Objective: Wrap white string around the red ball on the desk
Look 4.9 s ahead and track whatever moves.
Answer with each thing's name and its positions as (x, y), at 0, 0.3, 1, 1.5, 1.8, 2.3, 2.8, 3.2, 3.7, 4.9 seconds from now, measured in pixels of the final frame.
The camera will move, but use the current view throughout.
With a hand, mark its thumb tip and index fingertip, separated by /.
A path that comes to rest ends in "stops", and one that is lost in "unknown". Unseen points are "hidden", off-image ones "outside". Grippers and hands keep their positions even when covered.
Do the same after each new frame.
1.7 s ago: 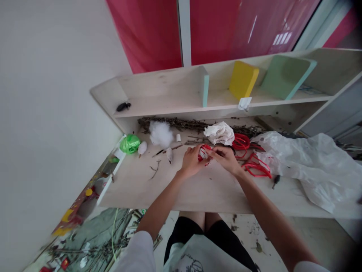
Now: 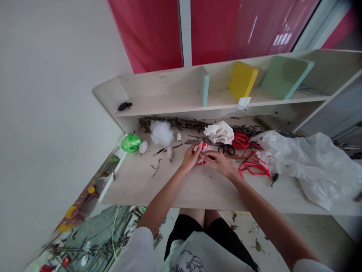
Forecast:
red and white string ball: (202, 153) (201, 153) (192, 145) (191, 145) (194, 150) (201, 159) (205, 161) (207, 161) (204, 154) (194, 146)
left hand: (203, 144)/(203, 148) (202, 144)/(202, 147) (181, 136)/(188, 137) (184, 137)/(194, 137) unknown
right hand: (201, 156)/(205, 163) (201, 157)/(205, 164) (203, 154)/(202, 160) (205, 151)/(206, 158) (206, 150)/(210, 158) (207, 150)/(211, 158) (212, 147)/(216, 154) (212, 147)/(216, 155) (215, 144)/(220, 153) (201, 158)/(201, 165)

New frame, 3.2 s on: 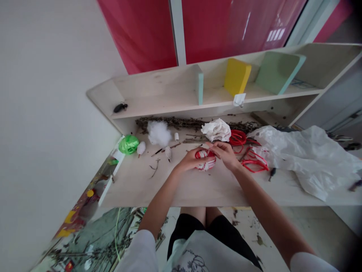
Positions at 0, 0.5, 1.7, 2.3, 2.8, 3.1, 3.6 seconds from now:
red and white string ball: (205, 159) (202, 152) (192, 144) (188, 143) (185, 144) (191, 147) (197, 158)
left hand: (213, 159)/(211, 154) (208, 149)/(206, 145) (181, 135)/(189, 138) (176, 136)/(186, 135) (180, 135)/(191, 137) (185, 133)/(195, 136) (199, 144)/(199, 151)
right hand: (209, 145)/(214, 152) (212, 142)/(217, 150) (199, 156)/(199, 163) (198, 157)/(197, 163) (202, 150)/(204, 157) (208, 145)/(210, 152) (208, 144)/(207, 152)

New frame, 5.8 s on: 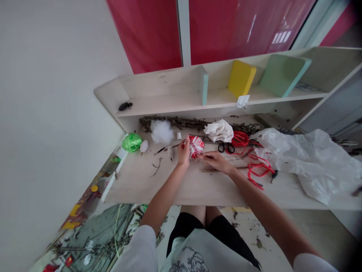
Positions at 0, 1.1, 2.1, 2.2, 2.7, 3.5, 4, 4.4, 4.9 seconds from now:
red and white string ball: (195, 147) (187, 143) (202, 159) (205, 161) (207, 159) (211, 162) (214, 161) (214, 162) (208, 151)
left hand: (188, 136)/(191, 141) (177, 139)/(186, 135) (206, 146)/(206, 151) (211, 152)/(208, 154) (208, 148)/(209, 149) (210, 150)/(210, 158) (212, 148)/(214, 149) (219, 174)/(219, 154) (216, 163)/(209, 142)
right hand: (199, 156)/(198, 162) (200, 157)/(201, 164) (209, 144)/(209, 150) (211, 144)/(213, 150) (212, 144)/(217, 151) (215, 142)/(218, 146) (216, 140)/(218, 147) (220, 139)/(220, 147) (217, 139)/(219, 148)

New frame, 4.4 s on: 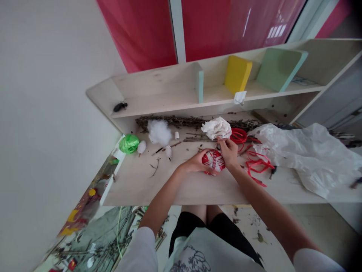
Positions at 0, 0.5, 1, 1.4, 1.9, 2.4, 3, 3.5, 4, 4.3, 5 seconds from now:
red and white string ball: (213, 161) (207, 150) (202, 146) (198, 144) (194, 142) (192, 140) (192, 140) (191, 140) (193, 142) (199, 149) (208, 154)
left hand: (219, 173)/(218, 152) (214, 161)/(207, 141) (211, 153)/(202, 136) (207, 147)/(197, 137) (198, 140)/(194, 137) (189, 135)/(190, 133) (187, 135)/(188, 132) (183, 135)/(192, 133) (186, 136)/(197, 137) (194, 140)/(201, 142) (214, 162)/(210, 145)
right hand: (218, 137)/(219, 145) (215, 138)/(218, 146) (211, 143)/(210, 149) (210, 143)/(210, 149) (207, 146)/(205, 153) (204, 150)/(202, 156) (205, 149)/(203, 155) (205, 149)/(203, 155) (208, 144)/(209, 151) (207, 145)/(213, 151) (211, 140)/(217, 148)

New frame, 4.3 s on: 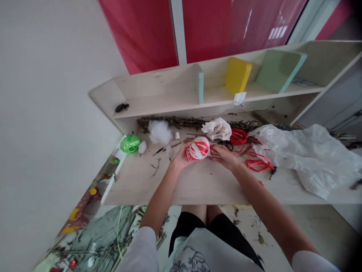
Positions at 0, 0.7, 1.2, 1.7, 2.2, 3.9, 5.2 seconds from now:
red and white string ball: (199, 149) (208, 154) (200, 147) (197, 145) (196, 144) (199, 150) (198, 149)
left hand: (194, 140)/(201, 142) (213, 162)/(210, 145) (206, 149)/(199, 139) (200, 142)/(194, 137) (195, 139)/(195, 137) (194, 140)/(200, 142) (203, 146)/(199, 141)
right hand: (207, 145)/(213, 151) (211, 141)/(216, 149) (204, 147)/(206, 153) (206, 146)/(209, 152) (201, 150)/(204, 157) (208, 143)/(213, 150) (210, 144)/(210, 146)

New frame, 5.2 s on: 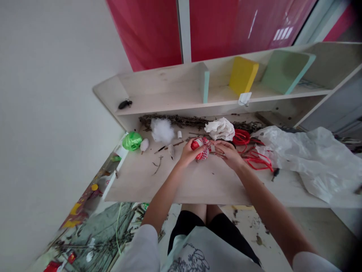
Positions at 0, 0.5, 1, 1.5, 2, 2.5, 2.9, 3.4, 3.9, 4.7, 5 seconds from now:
red and white string ball: (201, 148) (198, 144) (195, 141) (194, 140) (195, 142) (204, 154) (207, 155) (206, 148) (201, 145) (195, 139) (193, 140)
left hand: (207, 146)/(202, 140) (202, 140)/(196, 135) (192, 136)/(191, 133) (187, 134)/(192, 133) (188, 137)/(199, 138) (202, 143)/(207, 144) (212, 155)/(210, 144) (210, 154)/(210, 140) (205, 144)/(200, 136) (188, 134)/(191, 133) (186, 136)/(196, 135)
right hand: (214, 144)/(213, 145) (210, 146)/(209, 149) (207, 147)/(206, 152) (206, 150)/(205, 154) (210, 144)/(214, 150) (212, 142)/(212, 146) (214, 141)/(217, 147) (214, 141)/(217, 148) (209, 145)/(213, 154) (208, 145)/(208, 153) (209, 144)/(209, 153)

